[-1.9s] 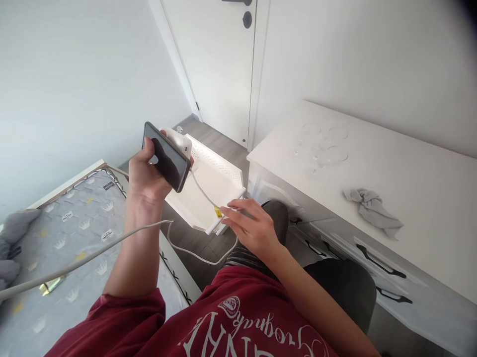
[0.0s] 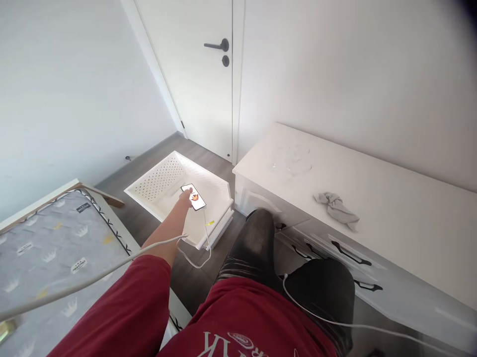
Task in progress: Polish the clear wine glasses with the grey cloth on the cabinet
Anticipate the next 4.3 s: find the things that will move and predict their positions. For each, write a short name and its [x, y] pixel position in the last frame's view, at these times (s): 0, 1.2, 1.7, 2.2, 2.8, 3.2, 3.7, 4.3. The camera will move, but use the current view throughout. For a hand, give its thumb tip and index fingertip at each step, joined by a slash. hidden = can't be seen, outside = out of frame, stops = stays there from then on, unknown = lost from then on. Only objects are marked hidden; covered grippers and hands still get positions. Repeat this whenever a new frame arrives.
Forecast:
black smartphone: [193, 196] [213, 194] [229, 240] [251, 307] [310, 279] [331, 290] [318, 269] [348, 268]
white wired earphones: hidden hidden [377, 322] [340, 288] [367, 349] outside [362, 320] [379, 316]
left hand: [192, 186]/[192, 188] [214, 180]/[221, 180] unknown

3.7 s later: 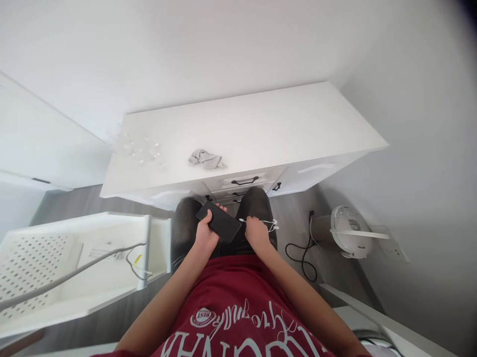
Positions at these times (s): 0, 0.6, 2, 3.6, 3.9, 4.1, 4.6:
black smartphone: [219, 221] [209, 212] [202, 214] [213, 226] stops
white wired earphones: [265, 224] [238, 226] [263, 220] [259, 234] stops
left hand: [212, 210]/[217, 206] [191, 202]/[196, 195] [185, 199]/[197, 191] [186, 200]/[229, 197] [211, 225]/[227, 197] [192, 203]/[228, 199] [189, 201]/[227, 199]
right hand: [249, 226]/[248, 225] [241, 225]/[235, 232] [233, 235]/[231, 249] [224, 256]/[228, 278] unknown

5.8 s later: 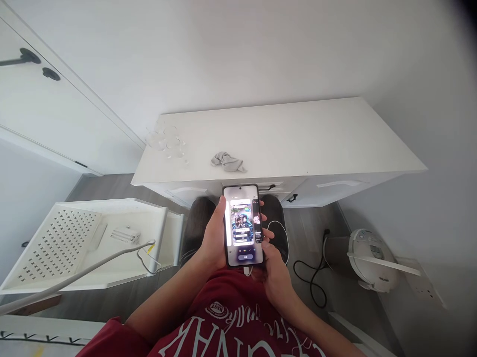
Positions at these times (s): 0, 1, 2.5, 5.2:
black smartphone: [243, 225] [241, 225] [233, 220] [151, 224]
left hand: [225, 195]/[259, 201] [237, 218]/[256, 201] [231, 203]/[254, 200] [177, 190]/[214, 191]
right hand: [259, 238]/[247, 248] [247, 248]/[245, 250] [247, 241]/[248, 253] unknown

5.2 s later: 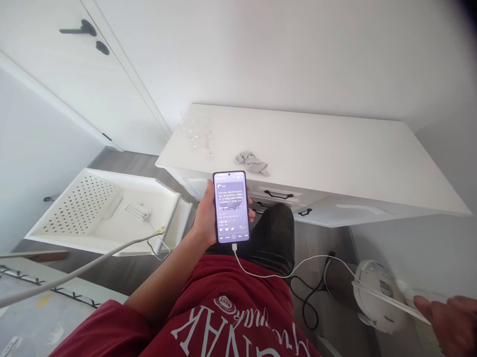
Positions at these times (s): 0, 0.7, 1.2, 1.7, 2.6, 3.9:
black smartphone: [231, 206] [165, 204] [150, 204] stops
white wired earphones: hidden hidden hidden [322, 254] [317, 281] hidden

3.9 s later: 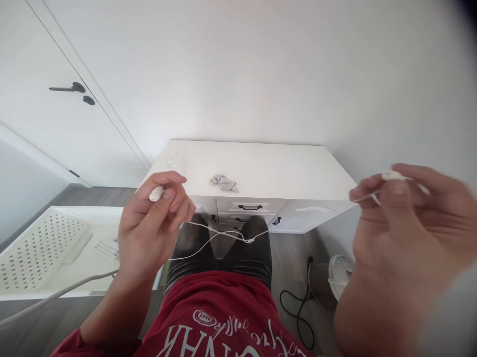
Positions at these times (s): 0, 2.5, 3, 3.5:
white wired earphones: [242, 237] hidden [157, 249] [157, 249]

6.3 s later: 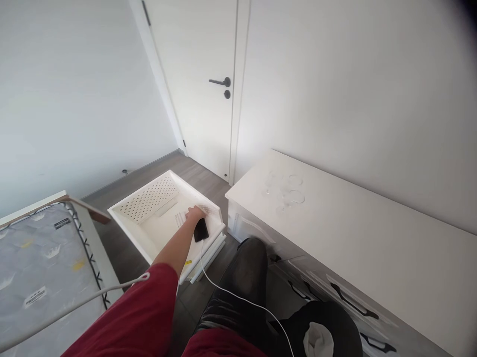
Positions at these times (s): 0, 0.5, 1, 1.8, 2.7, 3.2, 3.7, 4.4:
grey cloth: hidden outside [349, 331] [352, 348] [401, 298] [388, 321] outside outside
clear wine glass: [290, 200] [290, 200] [290, 200] [311, 272] [384, 277] [389, 314] [401, 335] [365, 330]
left hand: [204, 211]/[199, 210] [231, 219]/[224, 223] [303, 215]/[285, 200] [325, 281]/[314, 259] [409, 298]/[398, 278] [424, 348]/[409, 309] outside/[395, 318] [361, 349]/[345, 354]

